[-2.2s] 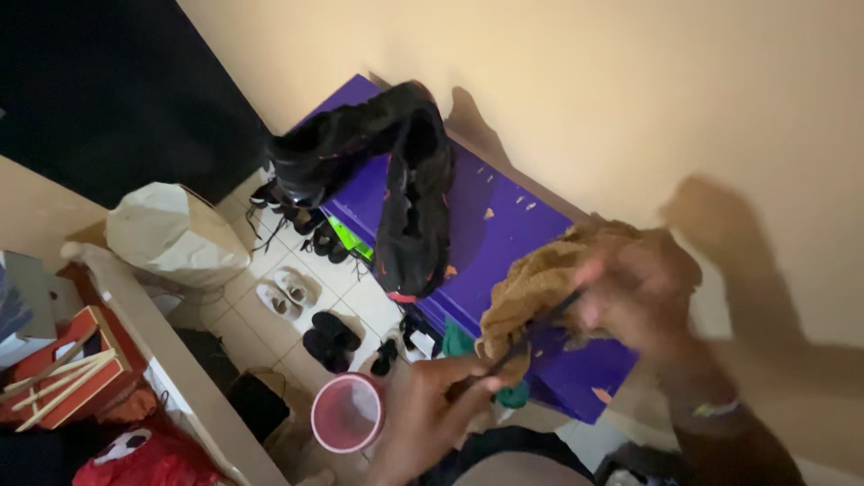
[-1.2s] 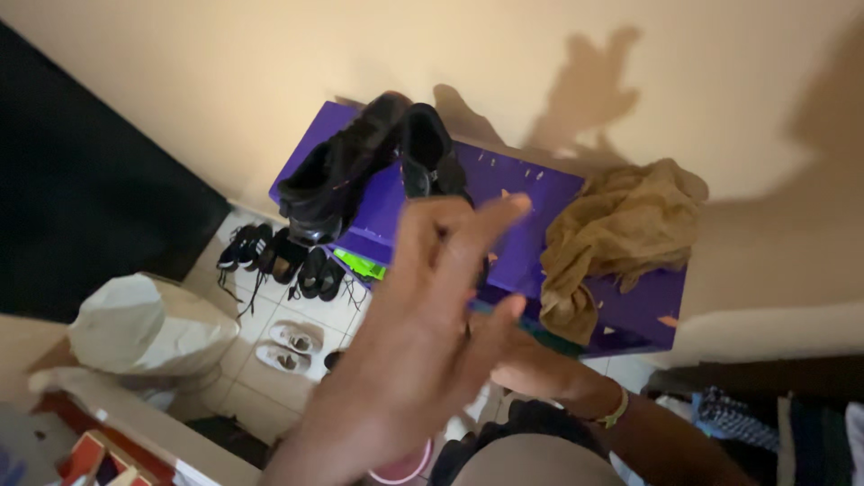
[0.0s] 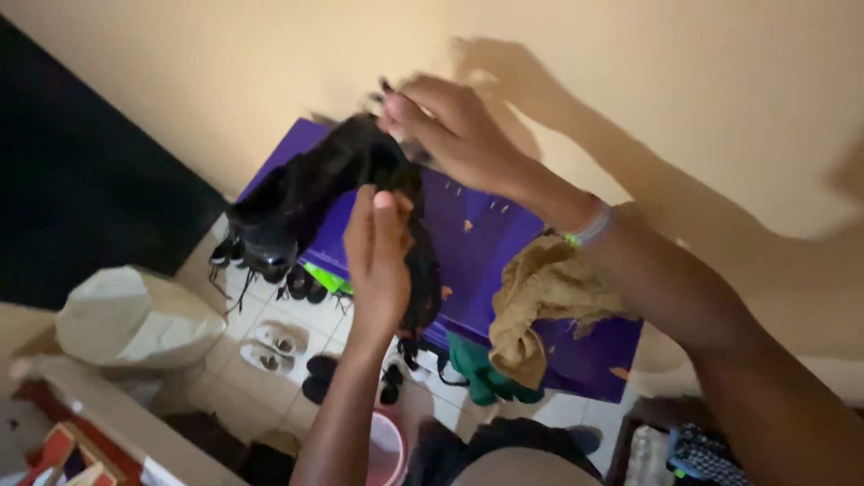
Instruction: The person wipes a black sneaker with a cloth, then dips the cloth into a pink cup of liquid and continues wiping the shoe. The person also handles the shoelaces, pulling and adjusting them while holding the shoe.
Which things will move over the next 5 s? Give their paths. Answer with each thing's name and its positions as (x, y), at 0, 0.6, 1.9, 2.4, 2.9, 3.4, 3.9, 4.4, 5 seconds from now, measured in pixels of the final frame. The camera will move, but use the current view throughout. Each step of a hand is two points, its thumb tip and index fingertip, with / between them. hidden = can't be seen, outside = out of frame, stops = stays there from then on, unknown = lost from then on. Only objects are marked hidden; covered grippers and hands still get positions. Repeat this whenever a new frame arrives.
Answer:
black sneaker with red trim: (412, 243) (412, 243) (364, 149) (372, 155) (295, 229) stops
black sneaker with red trim: (304, 189) (294, 187) (224, 295) (287, 294) (298, 312) (317, 321) (339, 283) (474, 256) (498, 304)
black shoelace: (386, 97) hidden (519, 221) (519, 221) (464, 164) (391, 56) hidden hidden hidden
left hand: (381, 200)/(401, 216) (320, 229)/(276, 206) (242, 370)/(218, 359) (310, 397)/(293, 391) (309, 394)/(289, 389) (320, 403)/(299, 395) (333, 378)/(313, 379) (407, 275)/(411, 277) (418, 254)/(444, 232)
right hand: (402, 108)/(397, 126) (400, 177)/(407, 137) (388, 170)/(369, 128) (409, 151)/(366, 126) (473, 155)/(472, 147) (419, 44)/(424, 52) (417, 92)/(395, 87) (534, 309)/(521, 216) (491, 348)/(510, 301)

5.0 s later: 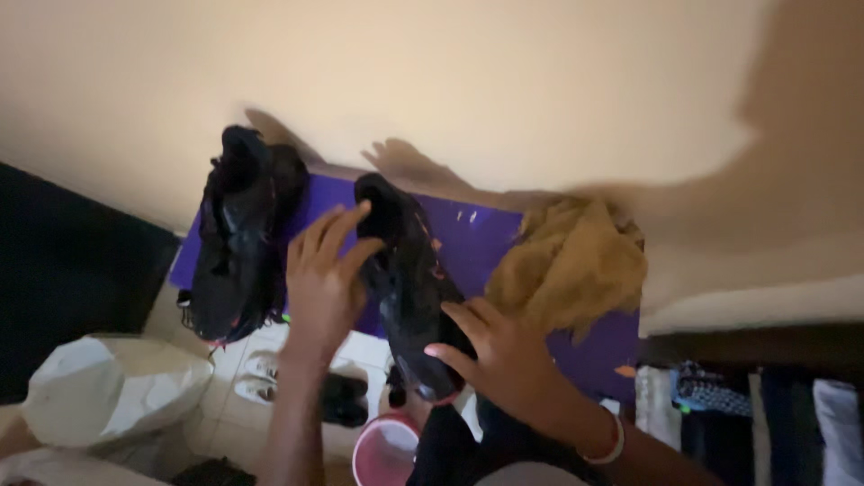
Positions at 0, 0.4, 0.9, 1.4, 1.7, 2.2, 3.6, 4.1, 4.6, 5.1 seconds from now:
black sneaker with red trim: (412, 286) (400, 302) (395, 311) (396, 308) (396, 311) (401, 306) (409, 296) (417, 294) (412, 298) (419, 313)
black shoelace: (412, 286) (412, 286) (424, 300) (443, 327) (422, 300) (464, 312) (418, 307) (409, 334) (411, 348) (419, 286)
left hand: (349, 268)/(373, 242) (367, 296)/(362, 269) (378, 297)/(370, 278) (371, 294)/(364, 272) (375, 297)/(368, 275) (377, 292)/(375, 273) (392, 317)/(390, 308) (397, 363)/(404, 365) outside (390, 309)/(395, 278)
right hand: (432, 353)/(447, 305) (412, 307)/(415, 283) (432, 328)/(436, 320) (469, 365)/(478, 339) (410, 316)/(421, 298) (479, 344)/(488, 336) (439, 317)/(447, 335) (449, 324)/(428, 273) (431, 304)/(422, 275) (418, 304)/(415, 286)

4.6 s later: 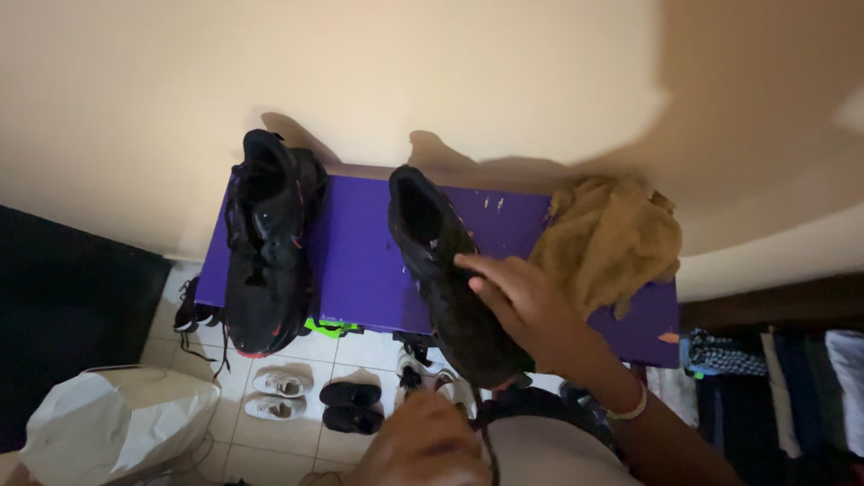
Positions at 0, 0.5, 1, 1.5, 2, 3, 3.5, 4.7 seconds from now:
black sneaker with red trim: (451, 278) (459, 292) (457, 297) (458, 298) (458, 299) (447, 306) (439, 302) (440, 297)
black shoelace: (445, 331) (451, 275) (458, 270) (436, 308) (427, 280) (440, 296) (432, 299) (436, 269)
left hand: outside/(476, 477) (430, 290)/(435, 259) (438, 303)/(434, 291) (445, 316)/(434, 296) (294, 388)/(337, 361) (425, 301)/(418, 278) (416, 287)/(415, 273) (397, 292)/(392, 276)
right hand: (471, 283)/(458, 256) (457, 283)/(453, 267) (468, 261)/(473, 251) (453, 320)/(451, 319) (587, 232)/(558, 276) (445, 306)/(446, 293) (441, 312)/(444, 299) (445, 262)/(444, 248)

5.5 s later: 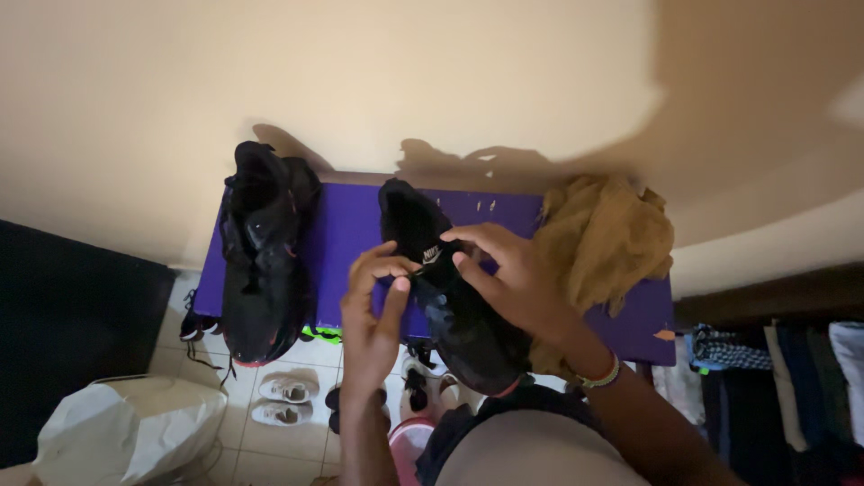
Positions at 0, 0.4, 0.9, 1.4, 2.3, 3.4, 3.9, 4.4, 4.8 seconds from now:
black sneaker with red trim: (450, 288) (452, 288) (450, 285) (452, 285) (459, 284) (464, 297) (463, 300) (462, 298) (454, 296)
black shoelace: (425, 275) (446, 271) (433, 266) (394, 281) (396, 279) (442, 278) (430, 270) (462, 252) (430, 267)
left hand: (410, 277)/(410, 270) (453, 264)/(440, 258) (428, 266)/(426, 241) (389, 273)/(385, 269) (373, 256)/(370, 250) (411, 280)/(418, 270) (413, 276)/(418, 262) (420, 274)/(424, 262) (441, 282)/(421, 255)
right hand: (455, 261)/(449, 235) (458, 259)/(473, 257) (458, 259)/(470, 263) (463, 259)/(473, 265) (471, 256)/(479, 249) (449, 285)/(449, 272) (428, 279)/(424, 259) (475, 243)/(483, 236) (433, 272)/(426, 252)

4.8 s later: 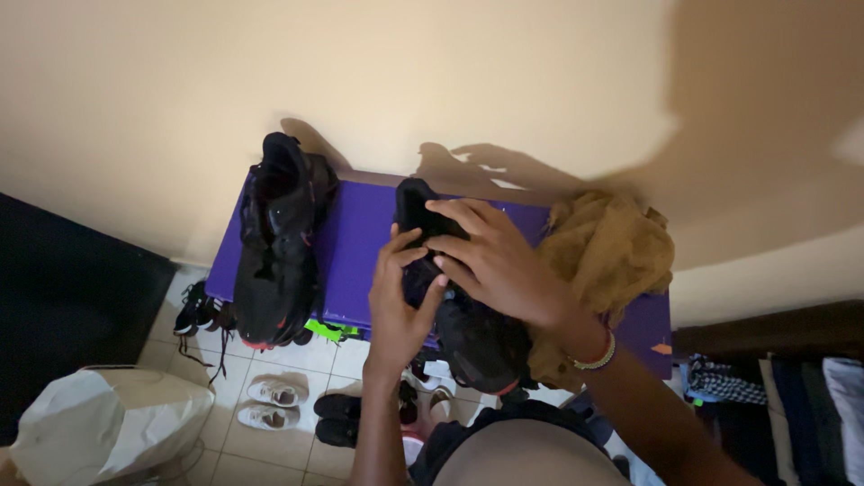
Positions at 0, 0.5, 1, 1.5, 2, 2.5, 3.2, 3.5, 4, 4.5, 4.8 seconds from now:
black sneaker with red trim: (459, 289) (458, 285) (455, 284) (459, 283) (458, 284) (456, 280) (445, 278) (453, 277) (457, 276) (450, 271) (452, 278)
black shoelace: (435, 259) (461, 235) (433, 261) (447, 259) (478, 232) (477, 232) (459, 265) (472, 249) (486, 226) (479, 226) (484, 234)
left hand: (445, 275)/(424, 247) (438, 273)/(420, 247) (434, 270)/(417, 246) (442, 269)/(422, 245) (438, 269)/(420, 248) (420, 262)/(413, 237) (414, 288)/(418, 284) (448, 296)/(419, 248) (452, 291)/(430, 240) (453, 284)/(426, 234) (449, 291)/(429, 241)
right hand: (438, 264)/(430, 244) (469, 229)/(469, 201) (434, 265)/(438, 254) (453, 257)/(443, 228) (491, 234)/(491, 227) (468, 259)/(475, 246) (469, 303)/(468, 304) (482, 259)/(469, 261) (442, 280)/(453, 269) (451, 290)/(465, 265) (444, 284)/(452, 272)

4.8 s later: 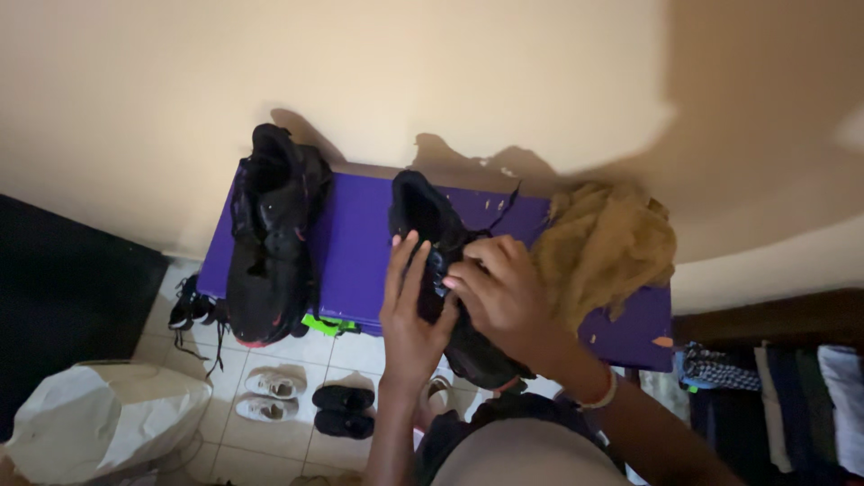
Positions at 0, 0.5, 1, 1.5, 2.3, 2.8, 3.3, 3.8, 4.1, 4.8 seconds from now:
black shoelace: (483, 234) (487, 234) (473, 262) (479, 233) (470, 240) (468, 235) (473, 229) (478, 225) (450, 291) (450, 267)
left hand: (452, 293)/(428, 244) (457, 295)/(429, 244) (456, 298)/(425, 246) (462, 316)/(427, 249) (463, 311)/(426, 247) (461, 292)/(439, 274) (460, 296)/(455, 285) (468, 284)/(450, 277) (464, 326)/(456, 322) (460, 277)/(449, 268)
right hand: (446, 287)/(453, 274) (453, 294)/(472, 279) (495, 304)/(517, 308) (442, 294)/(462, 290) (451, 334)/(460, 326) (514, 350)/(495, 314) (472, 301)/(451, 258) (473, 298)/(456, 236) (459, 308)/(449, 238) (463, 304)/(450, 238)

